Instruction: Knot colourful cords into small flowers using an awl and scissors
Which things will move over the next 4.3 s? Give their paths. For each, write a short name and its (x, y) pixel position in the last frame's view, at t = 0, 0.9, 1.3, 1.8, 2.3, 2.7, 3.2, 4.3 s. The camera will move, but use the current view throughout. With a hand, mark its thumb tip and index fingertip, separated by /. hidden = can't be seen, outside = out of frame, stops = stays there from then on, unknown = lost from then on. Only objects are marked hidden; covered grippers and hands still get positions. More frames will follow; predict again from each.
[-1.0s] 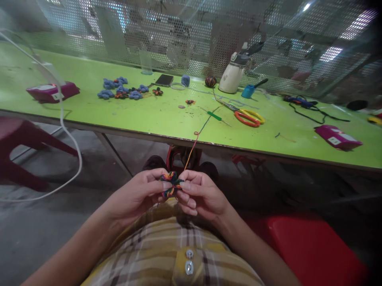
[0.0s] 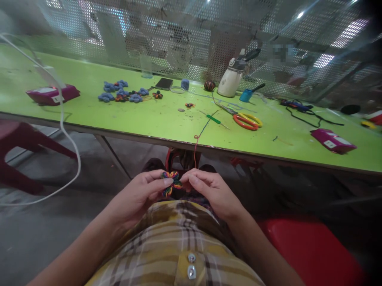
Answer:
multicoloured cord flower: (171, 184) (162, 180) (159, 184) (162, 189) (172, 182) (172, 189) (177, 182) (161, 177)
left hand: (176, 182)/(178, 179) (167, 190)/(169, 178) (161, 169)/(158, 181) (157, 176)/(163, 179) (168, 182)/(172, 179) (175, 184)/(177, 181) (172, 181)/(171, 182) (161, 177)/(162, 171)
right hand: (188, 179)/(181, 185) (164, 171)/(167, 174) (167, 177)/(171, 178) (173, 182)/(175, 181) (177, 172)/(179, 176) (167, 172)/(172, 174) (176, 163)/(175, 166) (167, 192)/(170, 193)

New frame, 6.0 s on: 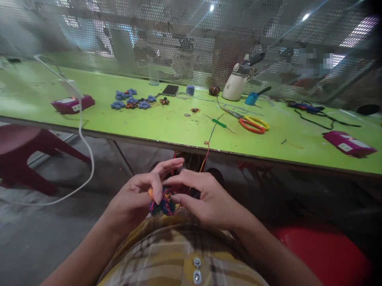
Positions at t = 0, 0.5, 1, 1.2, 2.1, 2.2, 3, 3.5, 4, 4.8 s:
multicoloured cord flower: (163, 201) (175, 188) (184, 187) (187, 192) (186, 194) (189, 195) (178, 183) (178, 182) (180, 174) (187, 106)
long multicoloured cord: (208, 144) (207, 143) (206, 143) (207, 143) (209, 145) (208, 144) (208, 144) (210, 147) (213, 141) (216, 99)
left hand: (165, 197)/(156, 205) (175, 190)/(179, 182) (187, 185)/(188, 182) (190, 193)/(197, 187) (191, 196)/(194, 191) (192, 198)/(196, 192) (179, 181)/(186, 182) (178, 178)/(185, 181) (181, 172)/(186, 169) (188, 104)/(188, 98)
right hand: (173, 196)/(161, 189) (194, 174)/(194, 185) (204, 167)/(202, 175) (198, 167)/(197, 178) (199, 170)/(202, 179) (197, 172)/(199, 181) (192, 178)/(188, 181) (217, 179)/(210, 173) (183, 175)/(181, 176) (219, 87)/(217, 94)

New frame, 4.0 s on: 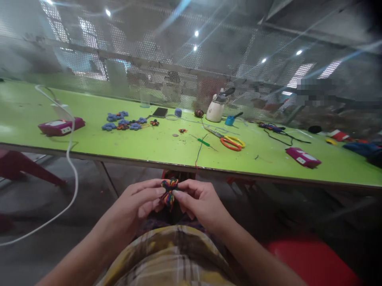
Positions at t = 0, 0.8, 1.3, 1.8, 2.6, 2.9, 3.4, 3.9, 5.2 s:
multicoloured cord flower: (169, 192) (175, 131) (181, 119) (187, 120) (182, 118) (183, 119) (179, 116) (173, 103) (162, 103)
scissors with orange and yellow handles: (224, 139) (224, 139) (224, 139) (224, 139) (224, 139) (224, 139) (224, 139) (223, 138) (189, 140)
long multicoloured cord: (196, 161) (199, 126) (196, 124) (196, 119) (195, 125) (197, 123) (200, 132) (198, 130) (195, 127)
left hand: (170, 190)/(174, 187) (176, 130)/(176, 124) (183, 121)/(182, 121) (190, 120)/(191, 122) (183, 118)/(186, 118) (184, 119)/(187, 117) (181, 116)/(182, 113) (174, 104)/(174, 101) (163, 102)/(161, 98)
right hand: (172, 192)/(170, 194) (201, 117)/(199, 121) (192, 113)/(189, 112) (188, 122)/(187, 118) (186, 134)/(186, 138) (191, 144)/(192, 148) (210, 120)/(207, 123) (231, 143)/(226, 140) (194, 127)/(176, 141)

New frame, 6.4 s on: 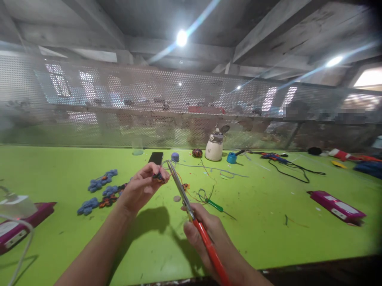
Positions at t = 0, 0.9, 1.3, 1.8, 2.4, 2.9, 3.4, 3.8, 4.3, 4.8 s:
multicoloured cord flower: (159, 176) (162, 179) (163, 178) (167, 178) (168, 177) (164, 178) (163, 181) (168, 180) (181, 188) (188, 194)
scissors with orange and yellow handles: (193, 218) (205, 223) (209, 222) (216, 216) (216, 210) (217, 211) (232, 227) (238, 220) (232, 213) (232, 213)
left hand: (159, 178)/(157, 175) (158, 181)/(153, 186) (159, 180)/(155, 185) (166, 179)/(169, 169) (169, 178)/(169, 172) (166, 182)/(165, 174) (168, 184)/(166, 177) (171, 185)/(169, 178) (182, 190)/(180, 183) (190, 195)/(188, 189)
right hand: (182, 223)/(183, 223) (195, 230)/(193, 221) (199, 224)/(197, 223) (208, 216)/(202, 212) (215, 207)/(205, 209) (214, 209)/(204, 210) (230, 241)/(225, 230) (245, 229)/(232, 216) (196, 195)/(191, 189) (193, 196)/(194, 196)

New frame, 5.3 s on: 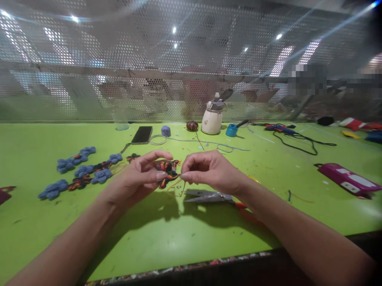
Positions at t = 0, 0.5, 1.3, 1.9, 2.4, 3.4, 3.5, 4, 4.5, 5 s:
multicoloured cord flower: (167, 173) (170, 177) (172, 172) (175, 170) (172, 170) (173, 175) (173, 175) (174, 179) (171, 179) (171, 179)
left hand: (166, 177)/(169, 158) (172, 182)/(178, 164) (174, 174)/(173, 166) (174, 167)/(172, 166) (168, 167)/(165, 164) (176, 173)/(177, 172) (176, 174)/(178, 172) (180, 178)/(181, 177) (176, 175)/(178, 173) (176, 175)/(178, 174)
right hand: (181, 180)/(185, 179) (182, 165)/(186, 167) (191, 157)/(187, 150) (179, 167)/(178, 167) (179, 170)/(181, 166) (179, 166)/(180, 168) (179, 168)/(181, 170) (178, 169)/(181, 172) (182, 169)/(171, 157) (183, 170)/(181, 170)

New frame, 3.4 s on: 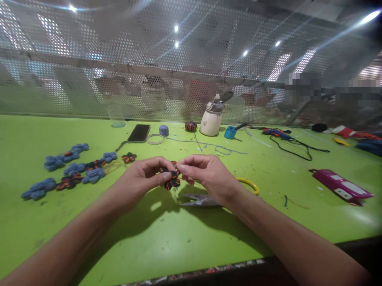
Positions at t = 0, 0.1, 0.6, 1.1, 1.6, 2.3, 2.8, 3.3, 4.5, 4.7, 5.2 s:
multicoloured cord flower: (171, 178) (171, 178) (172, 182) (168, 181) (168, 181) (169, 187) (151, 174) (156, 180) (163, 172) (164, 173) (166, 175)
green-handled awl: (205, 184) (205, 184) (205, 184) (205, 184) (205, 184) (205, 184) (205, 184) (205, 184) (212, 158) (201, 169) (197, 176)
long multicoloured cord: hidden hidden hidden hidden hidden (200, 168) (214, 151) (198, 153) (196, 151) stops
left hand: (174, 176)/(175, 175) (174, 176)/(176, 175) (178, 181)/(179, 180) (174, 177)/(175, 176) (174, 178)/(176, 177) (174, 186)/(176, 185) (160, 171)/(159, 171) (158, 173)/(161, 172) (169, 170)/(168, 166) (171, 171)/(170, 168) (172, 174)/(173, 170)
right hand: (178, 169)/(178, 171) (178, 170)/(179, 172) (177, 172)/(180, 175) (180, 172)/(170, 159) (181, 172)/(179, 173) (199, 153)/(196, 155) (221, 126)/(221, 125) (207, 160)/(206, 162) (202, 158)/(197, 159) (197, 171)/(186, 165) (194, 178)/(185, 174)

